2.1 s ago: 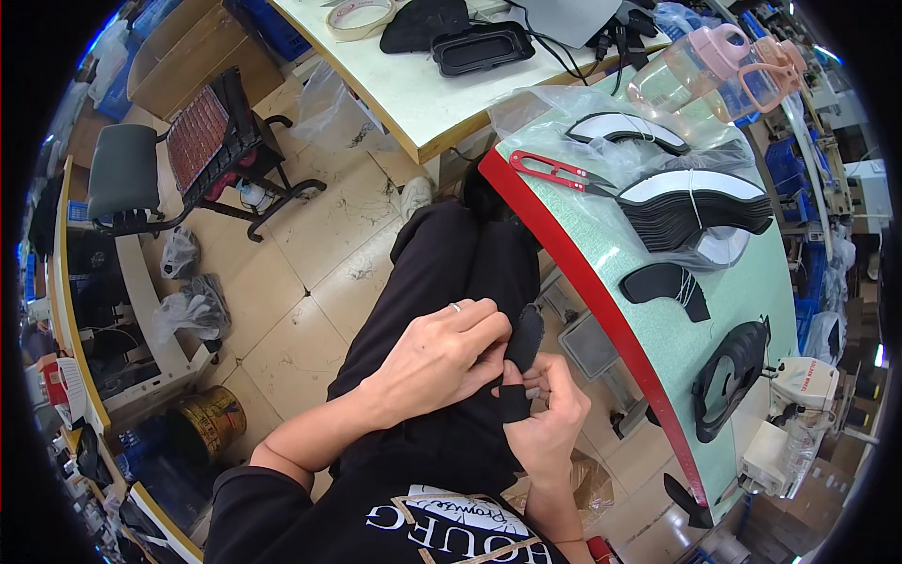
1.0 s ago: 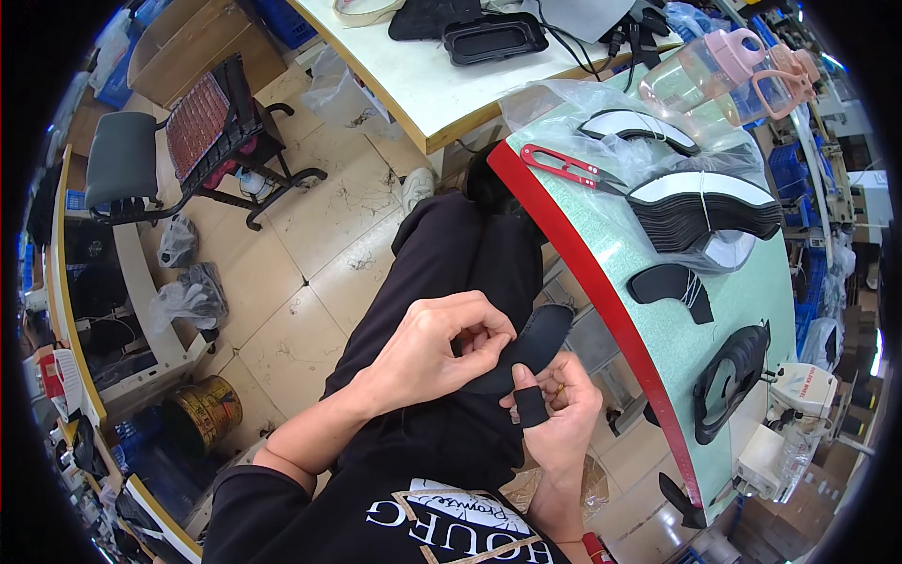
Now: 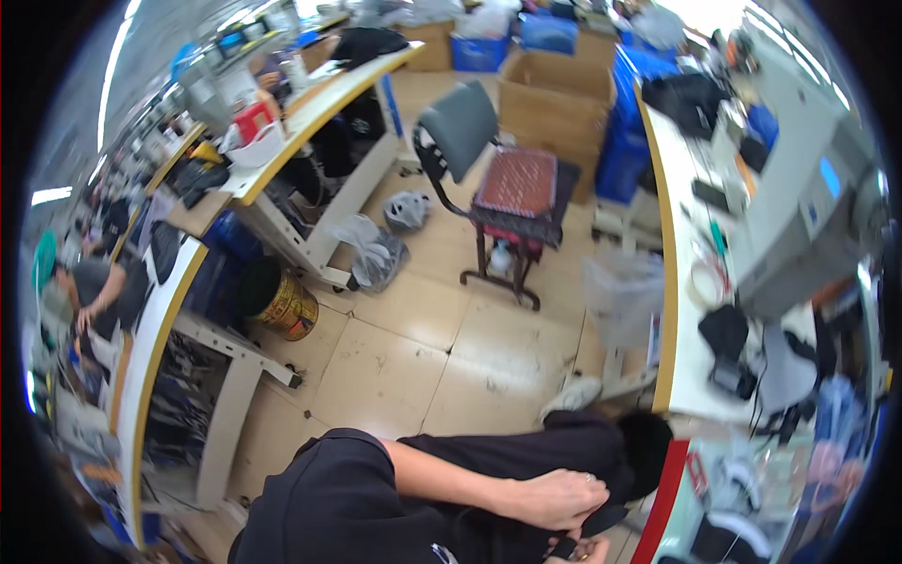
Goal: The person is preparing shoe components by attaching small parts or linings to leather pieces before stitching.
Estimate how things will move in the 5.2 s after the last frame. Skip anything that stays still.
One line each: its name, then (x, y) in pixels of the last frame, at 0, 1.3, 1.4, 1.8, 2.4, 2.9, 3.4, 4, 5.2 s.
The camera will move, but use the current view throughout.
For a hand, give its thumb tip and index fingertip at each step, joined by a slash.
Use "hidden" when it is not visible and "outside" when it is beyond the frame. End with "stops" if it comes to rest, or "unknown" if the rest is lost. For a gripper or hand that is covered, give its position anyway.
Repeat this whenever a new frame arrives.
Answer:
curved black shoe piece: (575, 534) hidden hidden hidden hidden (587, 504) (540, 543) (530, 551) (525, 548)
left hand: (588, 513)/(585, 503) (594, 487)/(586, 482) (594, 487)/(588, 482) (584, 482)/(584, 478) (582, 463)/(579, 456) (582, 482)/(579, 480) (572, 497)/(591, 491) (573, 522)/(584, 522) (563, 523)/(572, 518)
right hand: (573, 528)/(579, 538) (586, 497)/(583, 514) (585, 499)/(581, 516) (584, 496)/(580, 510) (587, 469)/(589, 483) (581, 493)/(590, 495) (566, 545)/(555, 553) (554, 547)/(549, 549) (544, 543)/(542, 551)

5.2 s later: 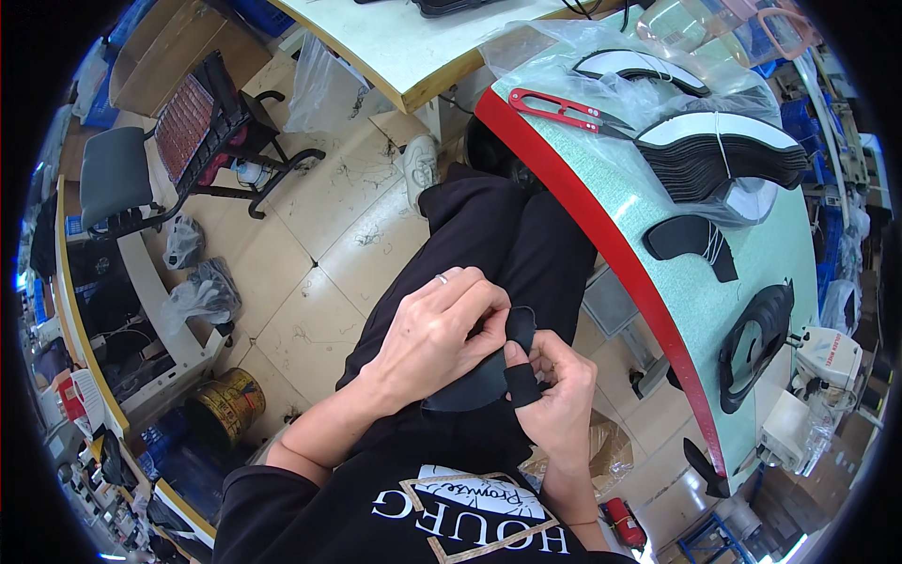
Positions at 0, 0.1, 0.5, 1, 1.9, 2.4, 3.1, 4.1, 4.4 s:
curved black shoe piece: (493, 375) (488, 385) (492, 396) (508, 419) (515, 428) (501, 399) (516, 369) (523, 356) (523, 360)
left hand: (495, 317)/(491, 310) (466, 283)/(471, 277) (502, 325)/(509, 297) (502, 323)/(532, 302) (489, 302)/(497, 294) (496, 333)/(502, 329) (507, 340)/(502, 329) (504, 329)/(515, 310) (514, 327)/(512, 318)
right hand: (508, 347)/(518, 354) (505, 353)/(517, 364) (508, 356)/(519, 379) (520, 359)/(509, 369) (525, 364)/(512, 375) (522, 350)/(518, 363) (528, 344)/(537, 352) (542, 336)/(552, 350) (540, 342)/(550, 355)

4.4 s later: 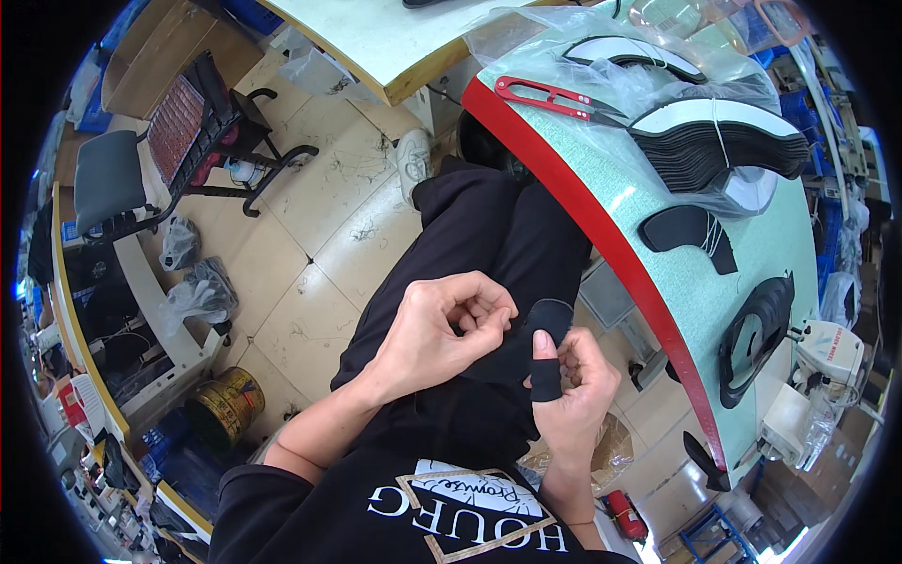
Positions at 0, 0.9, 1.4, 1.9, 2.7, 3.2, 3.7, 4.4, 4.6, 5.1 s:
curved black shoe piece: (517, 355) (527, 348) (524, 341) (531, 345) (529, 337) (528, 339) (526, 342) (529, 333) (532, 323) (535, 322)
left hand: (508, 322)/(506, 313) (513, 328)/(514, 321) (509, 320)/(511, 313) (514, 330)/(521, 317) (513, 320)/(517, 311) (499, 322)/(511, 292) (504, 321)/(510, 318) (494, 332)/(490, 320) (492, 333)/(488, 329) (504, 319)/(505, 311)
right hand: (535, 337)/(545, 350) (542, 328)/(550, 343) (539, 320)/(546, 334) (552, 319)/(555, 336) (548, 316)/(554, 323) (550, 318)/(552, 334) (541, 321)/(546, 330) (547, 316)/(552, 320) (538, 323)/(540, 316) (541, 326)/(547, 326)

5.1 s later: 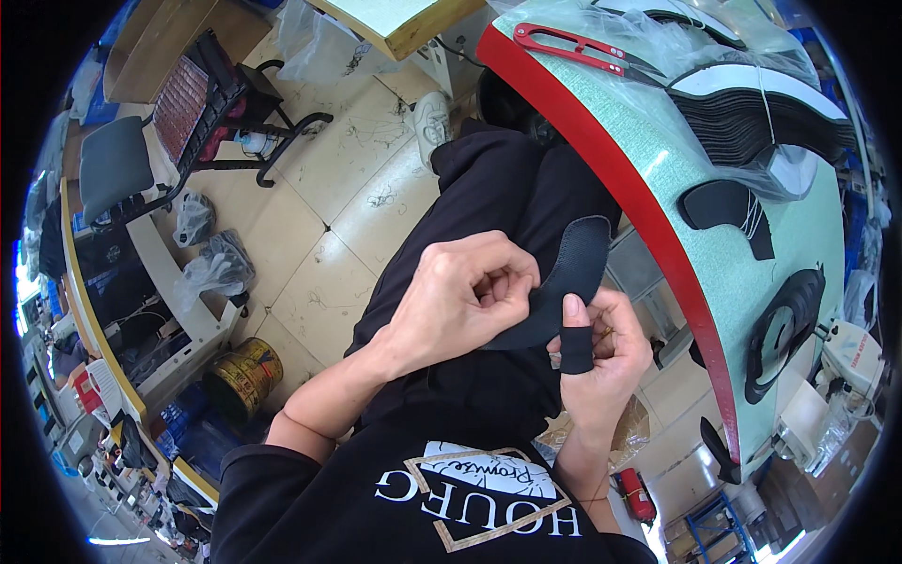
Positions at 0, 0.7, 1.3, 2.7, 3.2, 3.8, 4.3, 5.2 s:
curved black shoe piece: (558, 296) (553, 298) (585, 291) (542, 222) (511, 180) (567, 232) (623, 284) (601, 272)
left hand: (525, 292)/(526, 283) (526, 291)/(530, 281) (479, 250)/(480, 226) (524, 229)/(522, 219) (507, 217)/(498, 210) (513, 208)/(518, 197) (528, 276)/(542, 262) (538, 290)/(545, 279)
right hand: (565, 301)/(571, 300) (556, 303)/(567, 301) (606, 291)/(606, 300) (536, 229)/(556, 243) (507, 240)/(522, 233) (595, 256)/(600, 268) (624, 281)/(623, 272) (543, 306)/(555, 282)

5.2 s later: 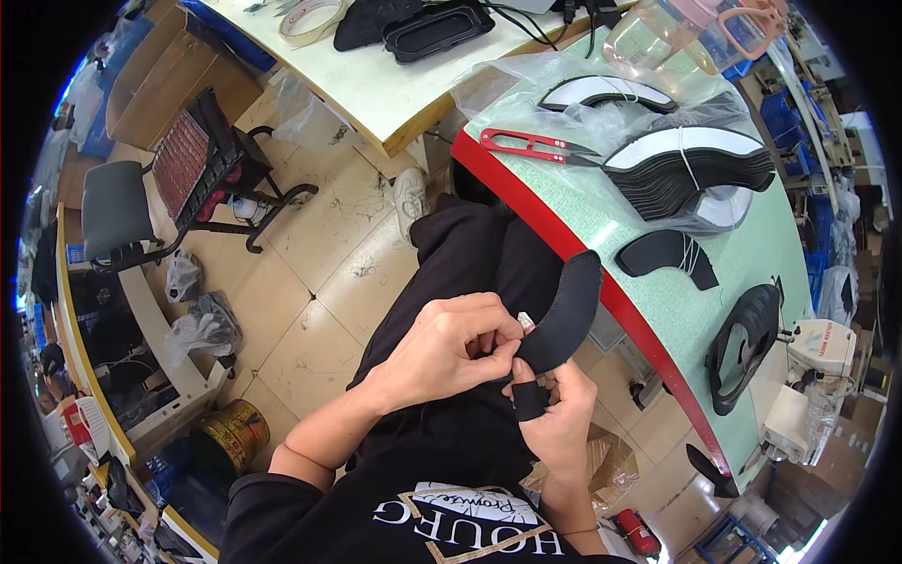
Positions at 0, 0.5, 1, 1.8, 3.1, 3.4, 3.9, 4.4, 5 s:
curved black shoe piece: (562, 327) (544, 332) (564, 335) (578, 336) (568, 335) (570, 339) (559, 337) (569, 335) (569, 333)
left hand: (509, 347)/(514, 338) (505, 350)/(501, 337) (448, 297)/(445, 291) (487, 344)/(484, 359) (508, 342)/(511, 332) (491, 317)/(493, 311) (509, 344)/(512, 335) (512, 344)/(515, 334) (482, 313)/(481, 306)
right hand: (514, 361)/(523, 340) (511, 361)/(523, 340) (516, 368)/(528, 337) (534, 366)/(544, 328) (525, 357)/(537, 339) (525, 360)/(537, 343) (523, 360)/(535, 340) (528, 357)/(541, 337) (522, 363)/(535, 340)

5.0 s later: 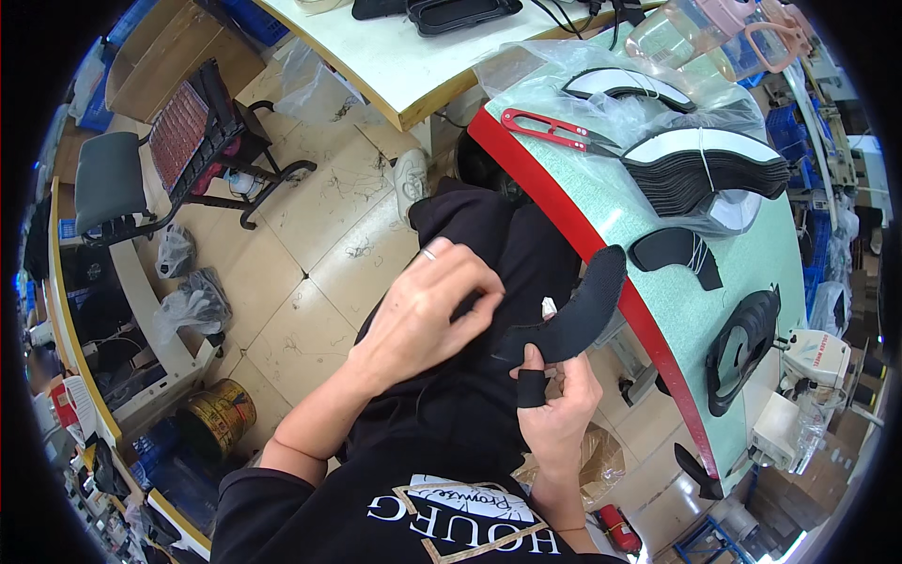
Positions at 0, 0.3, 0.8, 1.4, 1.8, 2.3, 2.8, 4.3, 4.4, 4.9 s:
curved black shoe piece: (575, 324) (560, 325) (575, 323) (558, 323) (580, 321) (570, 324) (581, 320) (554, 326) stops
left hand: (489, 298)/(489, 291) (514, 330)/(519, 322) (517, 332)/(522, 322) (505, 317)/(509, 310) (509, 327)/(515, 314) (477, 291)/(481, 286) (511, 330)/(524, 310) (507, 329)/(513, 325) stops
right hand: (526, 352)/(541, 329) (524, 347)/(539, 325) (530, 345)/(544, 324) (524, 344)/(539, 325) (531, 345)/(545, 320) (525, 348)/(539, 323) (525, 349)/(539, 318) (509, 362)/(515, 341) (508, 362)/(514, 341) (507, 357)/(517, 333)

